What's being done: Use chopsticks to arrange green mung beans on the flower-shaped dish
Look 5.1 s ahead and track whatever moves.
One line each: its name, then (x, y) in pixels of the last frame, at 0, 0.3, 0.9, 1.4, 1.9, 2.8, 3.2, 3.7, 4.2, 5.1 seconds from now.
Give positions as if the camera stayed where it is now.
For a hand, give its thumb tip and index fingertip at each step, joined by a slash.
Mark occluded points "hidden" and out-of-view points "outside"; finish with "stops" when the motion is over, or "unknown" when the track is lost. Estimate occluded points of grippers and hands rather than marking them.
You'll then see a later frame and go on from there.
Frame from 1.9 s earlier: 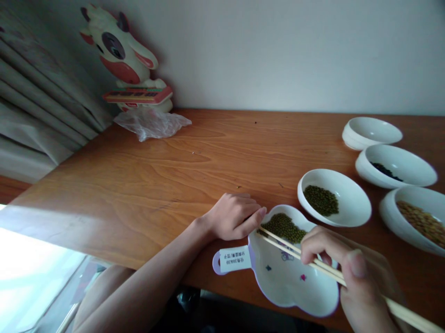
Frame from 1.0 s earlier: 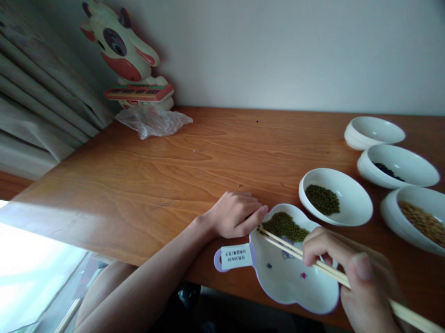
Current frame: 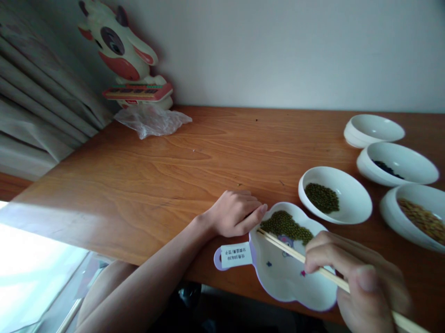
pair of wooden chopsticks: (337, 280) (343, 278) (350, 281) (349, 279) (356, 285) (377, 282) (384, 297) (376, 301) (378, 298) (385, 287)
right hand: (351, 270)/(313, 282) (387, 285)/(329, 286) (369, 266)/(317, 278) (361, 258)/(314, 278) (379, 274)/(318, 282) outside/(358, 297) (437, 302)/(346, 296) (396, 294)/(337, 297) (411, 297)/(338, 293) outside/(358, 294)

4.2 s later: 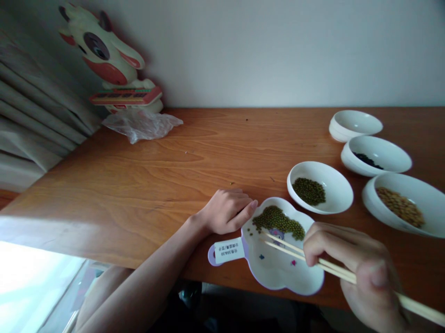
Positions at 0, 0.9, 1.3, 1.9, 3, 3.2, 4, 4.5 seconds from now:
pair of wooden chopsticks: (349, 276) (355, 265) (420, 226) (344, 273) (369, 253) (373, 249) (344, 267) (339, 268)
right hand: (371, 269)/(319, 275) (438, 270)/(335, 275) outside/(406, 235) (370, 259)/(311, 273) unknown

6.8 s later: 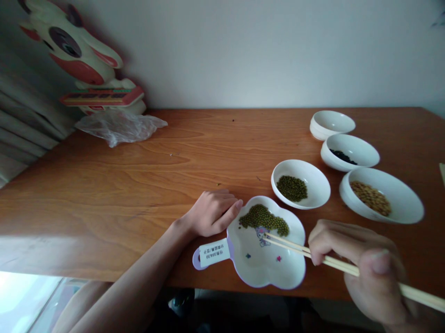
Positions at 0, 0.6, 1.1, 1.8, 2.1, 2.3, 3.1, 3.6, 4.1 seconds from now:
pair of wooden chopsticks: (349, 268) (345, 266) (344, 261) (366, 235) (383, 245) (355, 247) (363, 251) (362, 249) (344, 247)
left hand: (241, 207)/(229, 219) (240, 207)/(229, 218) (241, 207)/(230, 218) (241, 206)/(231, 218) (240, 205)/(230, 217) (215, 185)/(210, 207) (196, 218)/(194, 243) (206, 229)/(195, 247) (206, 232)/(199, 251)
right hand: (373, 262)/(325, 274) (373, 265)/(315, 266) (351, 238)/(314, 261) (351, 213)/(339, 237) (385, 218)/(373, 244) (374, 225)/(369, 255) (378, 230)/(368, 247) (364, 227)/(350, 240) (353, 229)/(336, 239)

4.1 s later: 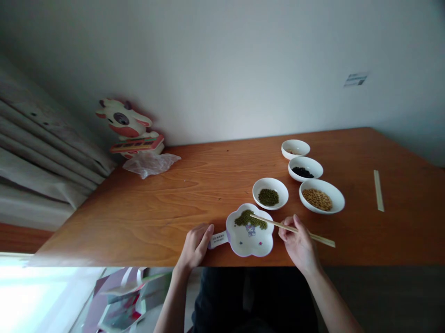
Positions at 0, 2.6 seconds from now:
pair of wooden chopsticks: (293, 229) (281, 260)
left hand: (212, 229)/(209, 243) (238, 214)/(233, 220)
right hand: (297, 218)/(289, 225) (307, 280)/(284, 270)

